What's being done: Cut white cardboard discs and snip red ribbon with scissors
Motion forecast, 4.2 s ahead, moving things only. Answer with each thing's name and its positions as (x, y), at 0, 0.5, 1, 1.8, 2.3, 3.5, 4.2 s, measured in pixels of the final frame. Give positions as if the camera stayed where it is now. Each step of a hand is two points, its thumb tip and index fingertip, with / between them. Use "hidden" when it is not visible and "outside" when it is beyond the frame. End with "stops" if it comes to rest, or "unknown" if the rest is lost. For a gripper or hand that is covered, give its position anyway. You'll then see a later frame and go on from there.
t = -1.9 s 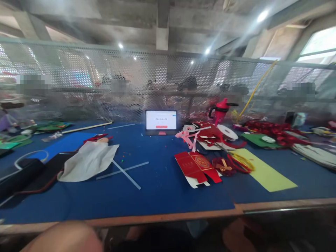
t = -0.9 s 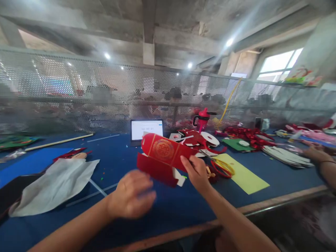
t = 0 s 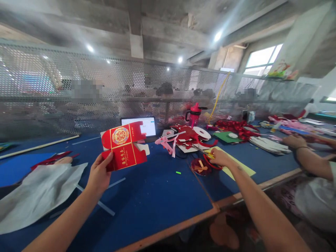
red and gold cardboard gift box with white inside: (124, 146) (120, 143) (139, 145) (136, 147) (136, 150) (140, 159) (138, 157)
scissors with red and yellow handles: (210, 156) (227, 147) (146, 151) (155, 154) (154, 155) (158, 151) (155, 154)
left hand: (115, 154)/(112, 152) (107, 151)/(103, 147) (120, 166)/(130, 153) (136, 174)/(124, 149) (135, 178)/(124, 149) (131, 168)/(113, 147) (121, 159)/(110, 150)
right hand: (211, 160)/(210, 154) (213, 151)/(214, 151) (129, 161)/(134, 152) (139, 162)/(140, 167) (140, 163)/(143, 166) (144, 157)/(152, 156) (143, 160)/(152, 158)

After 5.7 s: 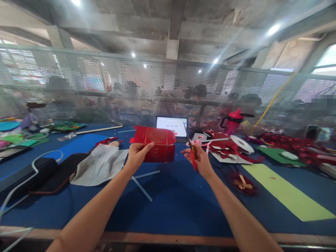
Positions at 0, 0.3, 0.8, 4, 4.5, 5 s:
red and gold cardboard gift box with white inside: (155, 144) (145, 141) (143, 142) hidden (157, 157) (157, 157)
scissors with red and yellow handles: (192, 151) (190, 157) (191, 164) (184, 169) stops
left hand: (153, 145)/(149, 154) (144, 141)/(144, 137) (139, 141)/(140, 138) unknown
right hand: (185, 153)/(187, 149) (184, 164)/(190, 159) (188, 170)/(193, 166) (180, 173)/(189, 175) (181, 174)/(190, 176) (178, 173)/(188, 176)

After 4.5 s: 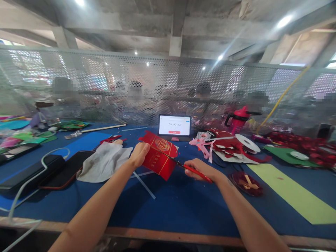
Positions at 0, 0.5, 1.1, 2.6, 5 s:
red and gold cardboard gift box with white inside: (160, 155) (159, 155) (158, 155) (159, 159) (148, 163)
scissors with red and yellow handles: (187, 168) (187, 168) (186, 166) (185, 171) (201, 146)
left hand: (150, 143)/(145, 155) (147, 139)/(141, 152) (145, 136)/(144, 140) (144, 139)/(143, 144) (116, 133)/(125, 142)
right hand: (183, 172)/(192, 175) (181, 171)/(191, 175) (177, 169)/(186, 172) (176, 168)/(184, 176) (186, 154)/(194, 154)

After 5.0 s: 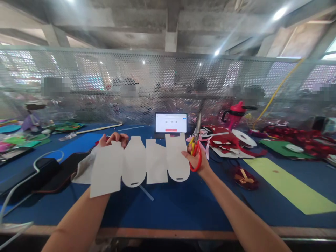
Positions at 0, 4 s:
red and gold cardboard gift box with white inside: (143, 162) (152, 136)
dark red ruffled disc with gold bow: (244, 178) (184, 144)
left hand: (108, 134)/(118, 142) (134, 137)/(138, 135)
right hand: (182, 152)/(190, 151) (183, 156)/(190, 140)

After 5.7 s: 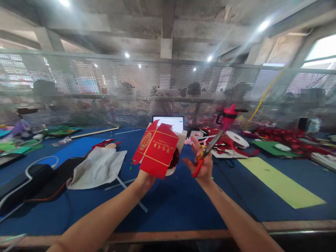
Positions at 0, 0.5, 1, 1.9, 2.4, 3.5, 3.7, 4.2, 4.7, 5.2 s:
red and gold cardboard gift box with white inside: (158, 150) (160, 152) (159, 152) (153, 143) (155, 145) (157, 147) (157, 147) (157, 149) (163, 157) (166, 152)
scissors with red and yellow handles: (204, 153) (194, 150) (201, 150) (208, 151) (209, 149) (207, 148) (209, 149) (204, 151) (201, 154) (207, 151)
dark red ruffled disc with gold bow: (175, 157) (179, 160) (172, 158) (178, 158) (178, 159) (178, 160) (178, 159) (173, 161) (178, 168) (177, 162)
left hand: (158, 155)/(159, 150) (159, 155)/(160, 151) (154, 153)/(156, 149) (139, 146)/(146, 144) (149, 149)/(154, 147) (165, 159)/(162, 151) (161, 156)/(159, 149) (172, 165)/(172, 160) (163, 161)/(161, 157) (168, 160)/(167, 153)
right hand: (183, 160)/(194, 152) (177, 161)/(187, 158) (182, 156)/(190, 157) (188, 156)/(198, 156) (187, 154)/(201, 154) (186, 155)/(199, 152) (188, 154)/(201, 155) (183, 156)/(195, 157) (178, 164)/(185, 158) (187, 155)/(191, 154)

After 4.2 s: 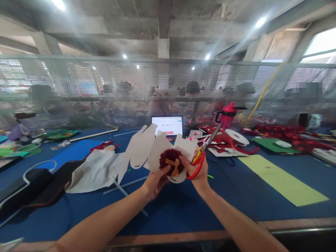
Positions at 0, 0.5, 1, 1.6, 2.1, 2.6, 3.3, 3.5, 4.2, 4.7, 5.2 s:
red and gold cardboard gift box with white inside: (155, 150) (161, 158) (164, 154) (168, 158) (168, 154) (151, 145) (149, 146) (151, 148) (157, 148) (146, 159) (138, 173)
scissors with red and yellow handles: (203, 150) (199, 154) (206, 151) (204, 152) (207, 152) (208, 151) (208, 152) (207, 152) (207, 151) (203, 150) (196, 155)
dark red ruffled disc with gold bow: (172, 162) (176, 169) (176, 163) (178, 163) (180, 163) (178, 162) (179, 162) (178, 162) (179, 160) (175, 169) (173, 174)
left hand: (170, 166)/(171, 161) (161, 162)/(159, 158) (166, 162)/(165, 154) (168, 162)/(165, 154) (156, 154)/(157, 151) (134, 147)/(141, 144) (133, 147)/(143, 143) (138, 149)/(148, 147) (159, 156)/(167, 183) (173, 163)/(168, 140) (165, 171)/(157, 163)
right hand: (181, 157)/(194, 158) (176, 165)/(183, 158) (185, 156)/(189, 154) (185, 158)/(192, 157) (186, 156)/(194, 156) (188, 156)/(197, 157) (188, 157)/(197, 158) (187, 157)/(195, 158) (188, 153)/(197, 156) (183, 158)/(193, 159) (178, 167)/(188, 165)

